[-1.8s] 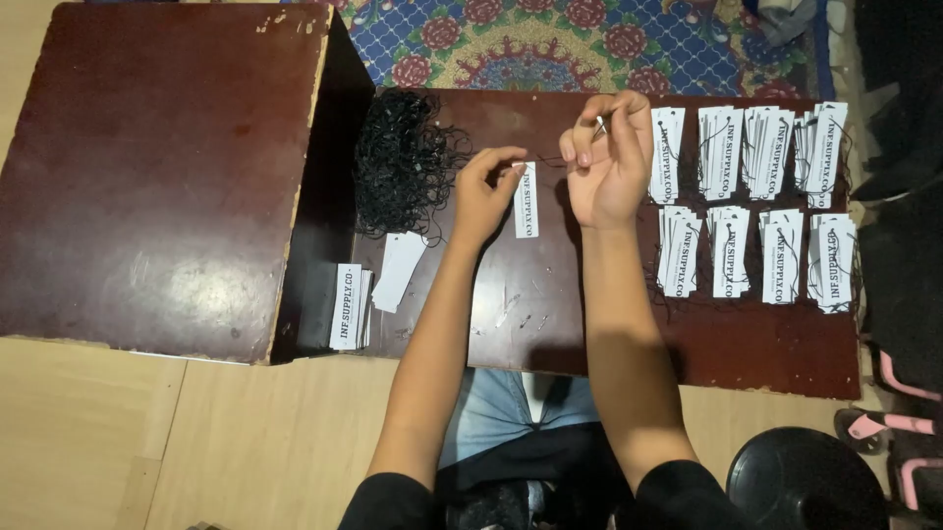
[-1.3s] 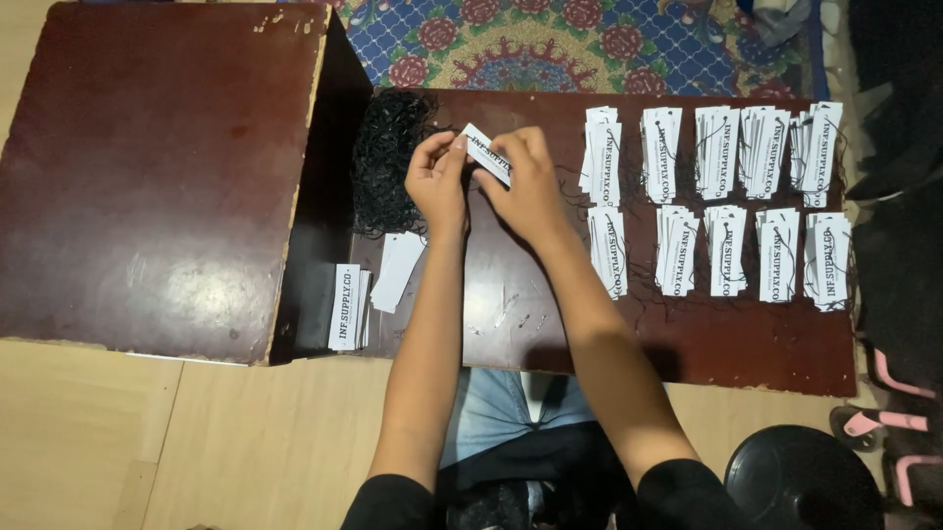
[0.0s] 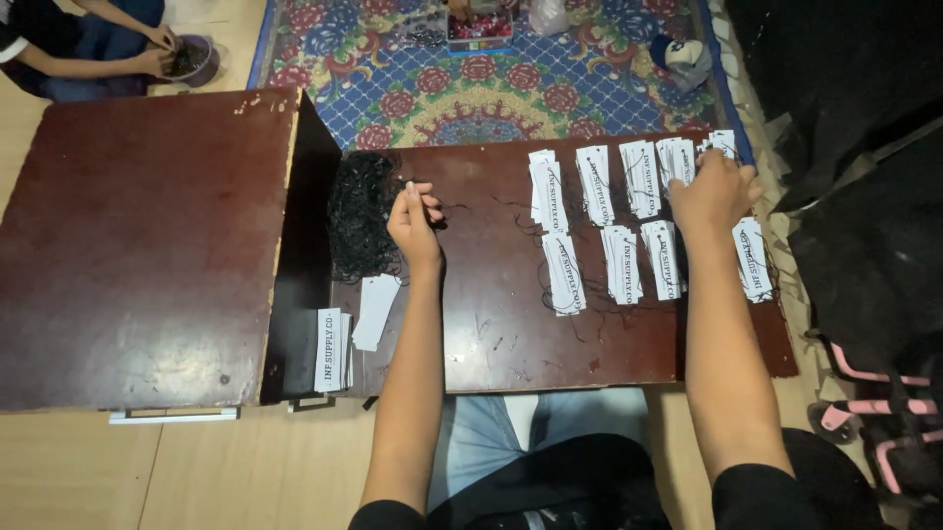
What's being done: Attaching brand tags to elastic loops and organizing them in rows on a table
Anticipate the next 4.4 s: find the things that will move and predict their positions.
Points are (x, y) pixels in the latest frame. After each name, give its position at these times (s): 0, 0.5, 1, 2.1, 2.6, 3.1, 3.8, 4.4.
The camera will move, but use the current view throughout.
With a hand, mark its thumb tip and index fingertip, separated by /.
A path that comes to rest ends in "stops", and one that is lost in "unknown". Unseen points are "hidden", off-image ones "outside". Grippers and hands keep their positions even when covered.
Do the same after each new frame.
white brand tag: (374, 312) (374, 312) (374, 312) (374, 312) (374, 312) (374, 312) (372, 310) (369, 285)
black elastic loop: hidden (448, 205) (435, 212) (454, 207) (466, 229) (478, 250) stops
left hand: (410, 185)/(430, 187) (371, 204)/(404, 198) (378, 197)/(419, 201) (406, 191)/(417, 187) (448, 197)/(459, 198) (479, 210)/(482, 211) (480, 210)/(482, 212) (473, 205)/(477, 207)
right hand: (678, 183)/(698, 170) (482, 208)/(480, 191) (442, 233)/(440, 230) (478, 204)/(476, 205) (445, 227)/(444, 227) (369, 350)/(396, 321) (375, 347)/(397, 319) (390, 298)/(377, 283)

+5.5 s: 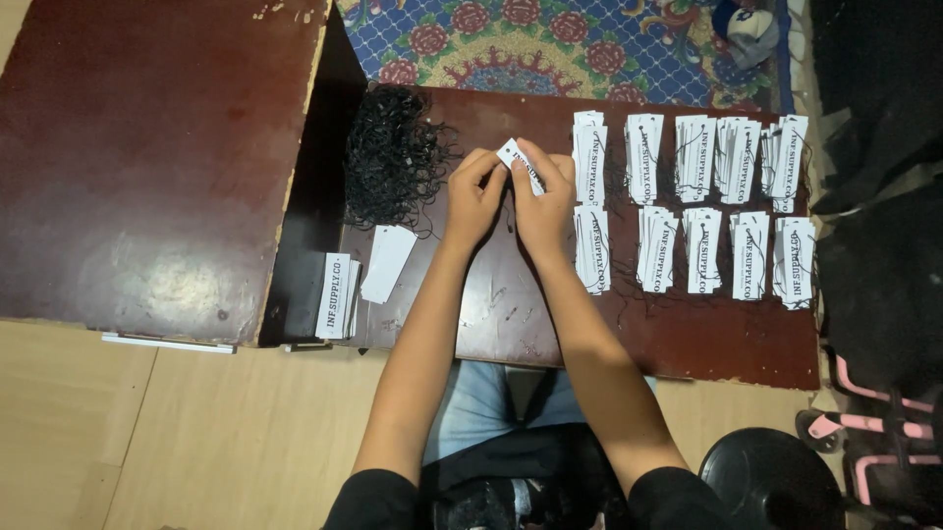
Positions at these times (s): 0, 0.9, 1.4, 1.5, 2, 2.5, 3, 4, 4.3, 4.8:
white brand tag: (523, 166) (524, 169) (515, 159) (516, 159) (498, 172) (481, 164) (490, 159) (796, 150) stops
left hand: (504, 163)/(516, 153) (507, 165)/(523, 162) (502, 160)/(512, 184) (503, 159)/(513, 184) (478, 152)/(482, 149) (450, 147)/(451, 140) (457, 140)/(462, 131) (466, 138)/(487, 147) (463, 139)/(486, 147) (409, 148)/(446, 153)
right hand: (518, 164)/(521, 144) (522, 169)/(522, 149) (510, 171)/(507, 160) (513, 170)/(509, 165) (520, 176)/(516, 191) (510, 179)/(512, 174) (494, 183)/(506, 174) (786, 174)/(799, 174) (784, 178)/(800, 177) (532, 209)/(531, 176)

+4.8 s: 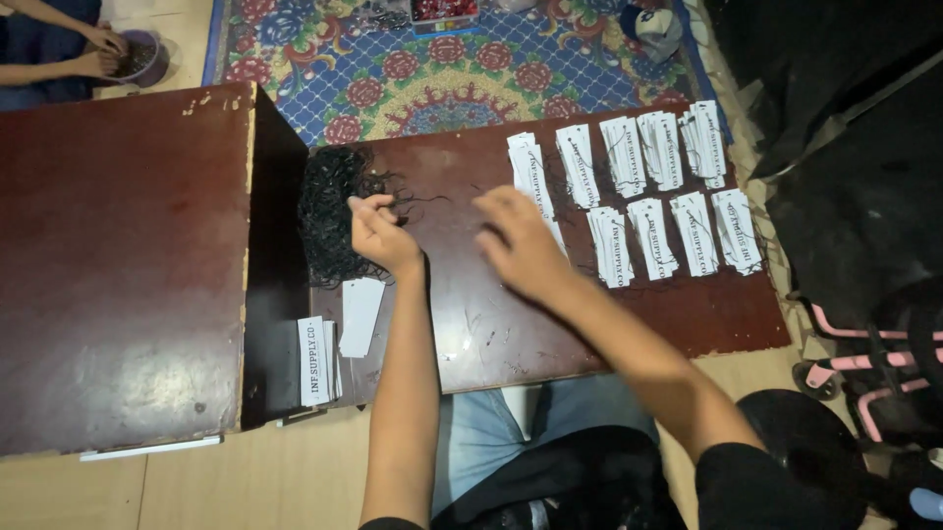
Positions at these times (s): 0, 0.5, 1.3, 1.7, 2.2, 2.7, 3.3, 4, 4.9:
black elastic loop: (429, 199) (407, 200) (444, 200) (430, 197) (437, 192) (437, 196) (463, 193) (456, 194) (460, 184)
left hand: (354, 203)/(391, 200) (323, 213)/(370, 206) (410, 188)/(411, 224) (417, 186)/(430, 204) (368, 185)/(391, 205) (407, 186)/(409, 179) (469, 203)/(470, 192) (454, 202)/(450, 201) (464, 216)/(460, 217)
right hand: (482, 234)/(474, 204) (416, 231)/(410, 220) (484, 182)/(482, 176) (436, 201)/(429, 183) (469, 181)/(463, 178) (485, 181)/(477, 169) (469, 190)/(462, 177) (459, 190)/(473, 171) (365, 341)/(391, 319)

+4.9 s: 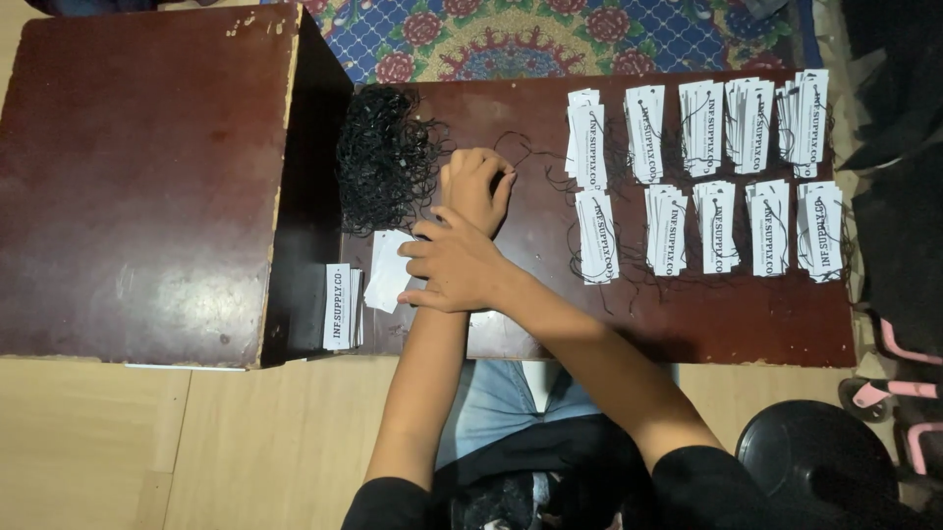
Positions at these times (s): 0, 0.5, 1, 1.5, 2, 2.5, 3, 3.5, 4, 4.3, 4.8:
white brand tag: (389, 271) (390, 269) (389, 279) (458, 179) (513, 148) (505, 153) (506, 154) (501, 172) (513, 192) (503, 185) (474, 165)
black elastic loop: (513, 141) (513, 142) (511, 141) (514, 135) (491, 152) (511, 142) (510, 145) (508, 148) (506, 151) (506, 153) (484, 162)
left hand: (512, 177)/(507, 178) (513, 177)/(508, 177) (508, 175)/(505, 176) (501, 160)/(496, 156) (486, 147)/(484, 140) (486, 153)/(485, 144) (485, 150)/(471, 121) (483, 143)/(470, 122) (505, 158)/(499, 140) (489, 153)/(486, 138) (445, 141)/(438, 140)
right hand: (393, 296)/(422, 277) (397, 291)/(420, 273) (419, 265)/(412, 256) (479, 184)/(485, 189) (538, 157)/(506, 137) (524, 159)/(496, 144) (524, 164)/(492, 146) (488, 181)/(488, 150) (516, 158)/(514, 158) (519, 160)/(515, 169) (509, 191)/(506, 205)

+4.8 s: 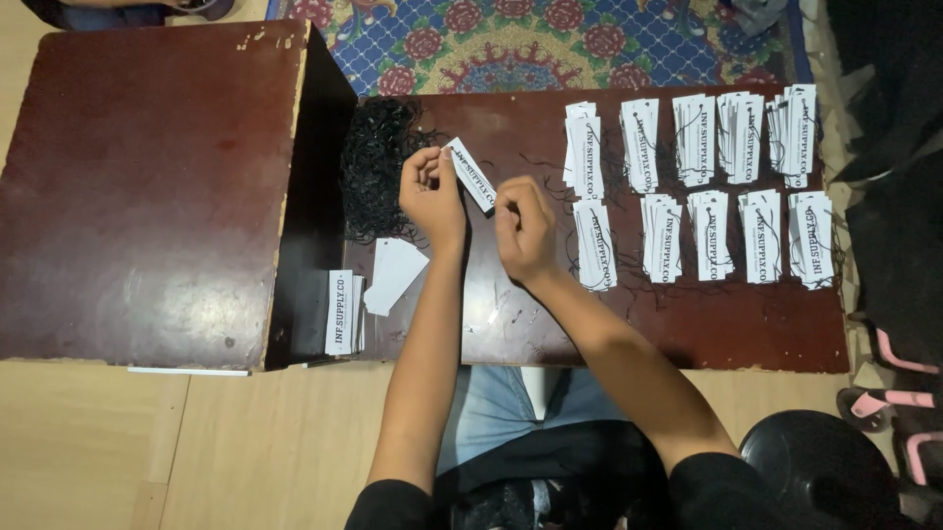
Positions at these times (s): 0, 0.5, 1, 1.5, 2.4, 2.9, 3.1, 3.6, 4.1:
white brand tag: (471, 175) (498, 175) (590, 138) (581, 145) (588, 150) stops
black elastic loop: hidden hidden (473, 163) (473, 163) (496, 170) (505, 166) (507, 169) (502, 168) (500, 173)
left hand: (444, 152)/(437, 151) (471, 154)/(462, 152) (441, 153)/(451, 154) (386, 170)/(426, 160) (495, 175)/(491, 179) (500, 166)/(505, 172) (504, 168)/(508, 174) (429, 153)/(448, 150) (413, 151)/(423, 136)
right hand: (506, 200)/(503, 213) (496, 189)/(506, 178) (583, 155)/(602, 130) (576, 162)/(591, 154) (505, 179)/(498, 180) (513, 175)/(509, 169) (514, 172)/(510, 172) (557, 164)/(552, 162) (564, 167)/(560, 167)

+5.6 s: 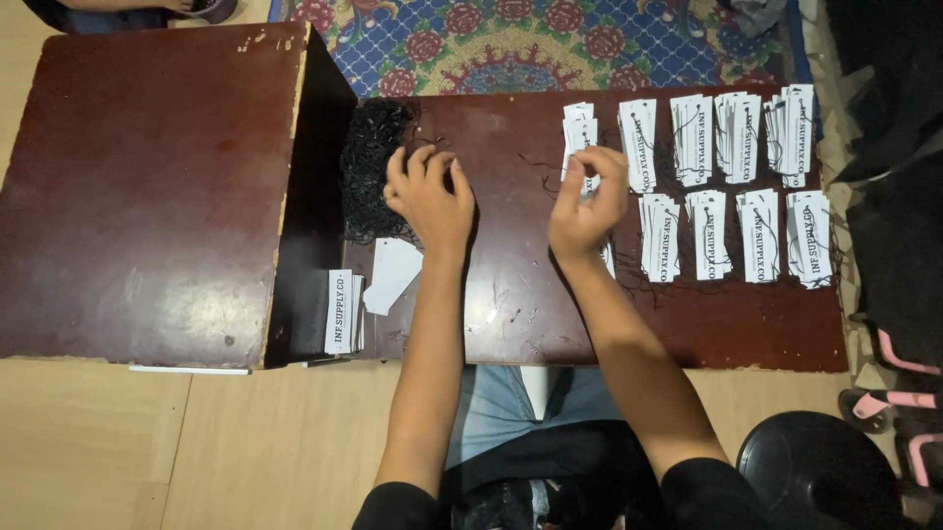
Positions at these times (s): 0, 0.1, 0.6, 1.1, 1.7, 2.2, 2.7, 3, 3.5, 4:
black elastic loop: (548, 180) (555, 185) (543, 188) (527, 193) (526, 189) (510, 189) (525, 191) (524, 187) (520, 208) (527, 207)
left hand: (454, 163)/(452, 163) (449, 167)/(446, 166) (451, 140)/(448, 135) (450, 195)/(430, 202) (462, 212)/(451, 233) (464, 140)/(468, 124) (449, 139)/(467, 137) (424, 116)/(432, 103) (532, 165)/(538, 164) (525, 164)/(530, 159)
right hand: (578, 158)/(573, 153) (597, 160)/(593, 155) (555, 175)/(552, 174) (539, 179)/(536, 179) (536, 175)/(533, 175) (523, 171)/(517, 173) (550, 158)/(544, 157) (542, 165)/(537, 164) (538, 162)/(534, 161) (423, 227)/(422, 220)

